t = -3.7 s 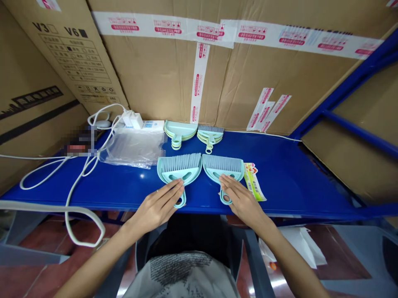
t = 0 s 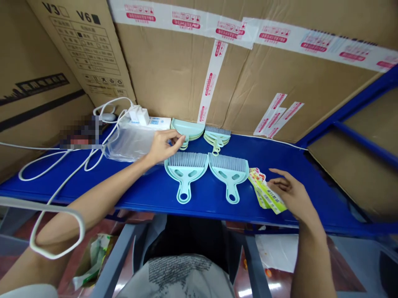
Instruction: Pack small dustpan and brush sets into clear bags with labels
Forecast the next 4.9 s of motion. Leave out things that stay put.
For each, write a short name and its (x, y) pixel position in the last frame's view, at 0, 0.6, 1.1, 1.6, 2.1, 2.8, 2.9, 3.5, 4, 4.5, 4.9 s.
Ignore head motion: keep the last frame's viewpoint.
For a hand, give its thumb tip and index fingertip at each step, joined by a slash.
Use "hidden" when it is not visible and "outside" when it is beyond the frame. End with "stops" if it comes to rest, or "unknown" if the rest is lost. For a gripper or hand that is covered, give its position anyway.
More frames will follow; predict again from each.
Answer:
yellow-green paper label: (269, 194) (204, 145) (199, 143) (194, 158) (192, 161) stops
yellow-green paper label: (260, 190) (260, 190) (260, 190) (260, 190) (260, 190) (261, 175) (265, 167) (229, 164) stops
left hand: (186, 137)/(182, 145) (191, 136)/(192, 136) (197, 147)/(195, 139) (191, 155)/(195, 155) (188, 164)/(193, 162) unknown
right hand: (267, 181)/(270, 170) (211, 149)/(206, 140) (210, 166)/(202, 142) (239, 138)/(239, 137) (252, 171)/(253, 166) (265, 164)/(265, 162) (273, 154)/(272, 149) (239, 160)/(240, 159) (225, 167)/(223, 160) stops

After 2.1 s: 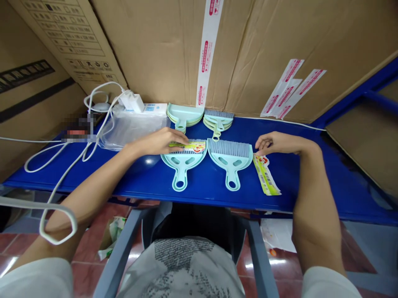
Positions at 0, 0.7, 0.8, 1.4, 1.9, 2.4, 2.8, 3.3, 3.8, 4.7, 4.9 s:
yellow-green paper label: (266, 174) (265, 160) (270, 149) (227, 148) (227, 146) (227, 146) (228, 147) (228, 151) stops
right hand: (256, 156)/(258, 151) (272, 148)/(272, 146) (282, 135)/(281, 130) (242, 145)/(243, 144) (226, 153)/(224, 146) (225, 151)/(222, 144) (225, 152)/(224, 147) (224, 157)/(223, 151) stops

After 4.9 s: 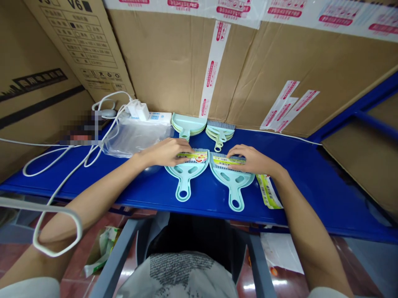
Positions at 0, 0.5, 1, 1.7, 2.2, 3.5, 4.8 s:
light blue dustpan and brush set: (187, 166) (187, 166) (187, 166) (187, 166) (187, 166) (187, 166) (218, 136)
yellow-green paper label: (190, 156) (190, 156) (190, 156) (189, 156) (189, 155) (187, 156) (220, 125)
left hand: (190, 159)/(195, 155) (190, 158)/(194, 155) (191, 156)/(195, 152) (189, 157)/(194, 155) (188, 158)/(193, 156) (184, 142)/(186, 143) (197, 134)/(206, 148)
right hand: (227, 167)/(227, 161) (232, 155)/(231, 154) (235, 152)/(235, 154) (223, 158)/(222, 153) (227, 155)/(226, 152) (188, 204)/(187, 196) (223, 176)/(210, 174)

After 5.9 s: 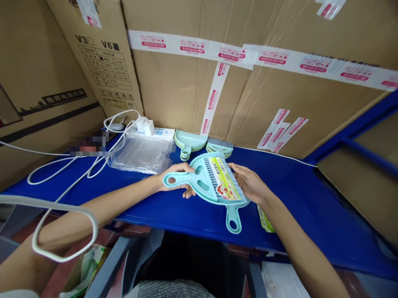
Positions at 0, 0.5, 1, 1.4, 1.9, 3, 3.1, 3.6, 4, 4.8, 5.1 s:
light blue dustpan and brush set: (210, 179) (220, 165) (227, 160) (228, 159) (228, 163) (224, 172) (223, 174) (212, 187) (207, 197) (202, 188) (209, 170)
yellow-green paper label: (223, 178) (232, 167) (240, 162) (240, 162) (240, 165) (236, 171) (234, 173) (224, 183) (214, 194) (213, 188) (218, 170)
clear plastic bag: (141, 155) (141, 155) (145, 156) (149, 155) (147, 157) (175, 213) (177, 215) (185, 227) (191, 225) (192, 203) (197, 174)
left hand: (195, 169)/(196, 188) (164, 135)/(164, 139) (148, 154)/(139, 148) (145, 155)/(144, 150) (148, 138)/(148, 136) (184, 191)/(193, 192) (184, 194)/(194, 194) (191, 201)/(202, 200) (201, 201)/(210, 200) (230, 172)/(231, 162) (183, 113)/(181, 113)
right hand: (228, 165)/(221, 166) (238, 160)/(237, 162) (247, 157)/(248, 160) (248, 158)/(248, 160) (247, 159)/(246, 159) (241, 162)/(238, 163) (238, 163)/(235, 164) (226, 169)/(224, 172) (220, 176)/(219, 181) (223, 175)/(222, 177) (232, 165)/(230, 168)

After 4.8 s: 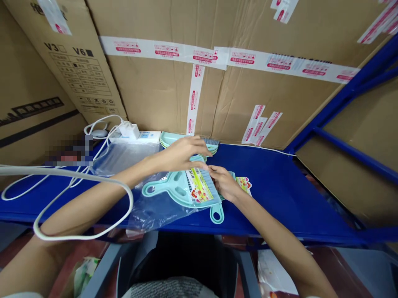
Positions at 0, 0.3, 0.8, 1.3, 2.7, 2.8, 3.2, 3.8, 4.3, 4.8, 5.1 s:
light blue dustpan and brush set: (187, 185) (193, 168) (202, 161) (199, 163) (197, 157) (197, 157) (195, 159) (193, 163) stops
yellow-green paper label: (198, 185) (203, 168) (213, 162) (210, 164) (214, 157) (214, 157) (211, 162) (208, 165) stops
clear plastic bag: (169, 199) (177, 172) (190, 160) (190, 165) (188, 157) (188, 158) (188, 159) (186, 164) (188, 168) stops
left hand: (208, 167)/(209, 158) (159, 115)/(159, 115) (176, 149)/(181, 143) (180, 164)/(184, 146) (179, 168)/(182, 145) (180, 169)/(184, 151) (174, 162)/(180, 148) (172, 149)/(178, 150) (174, 150)/(179, 156) stops
right hand: (203, 170)/(205, 173) (212, 160)/(212, 164) (219, 156)/(219, 158) (216, 157)/(216, 159) (203, 178)/(212, 144) (202, 181)/(212, 143) (208, 176)/(210, 147) (204, 183)/(207, 148) (206, 182)/(215, 145) (207, 177)/(209, 152) (221, 156)/(225, 148)

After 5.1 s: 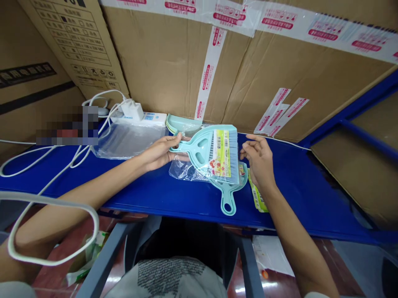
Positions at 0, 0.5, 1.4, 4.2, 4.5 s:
light blue dustpan and brush set: (208, 151) (210, 151) (207, 155) (248, 145) (246, 144)
yellow-green paper label: (221, 153) (224, 151) (223, 157) (245, 138) hidden
clear plastic bag: (202, 156) (208, 155) (214, 159) (250, 145) (246, 143)
left hand: (186, 134)/(190, 141) (187, 134)/(192, 144) (184, 135)/(190, 144) (188, 134)/(198, 145) (189, 136)/(200, 147)
right hand: (238, 144)/(242, 135) (237, 142)/(226, 141) (237, 147)/(235, 140) (245, 137)/(244, 135) (242, 143)/(241, 137)

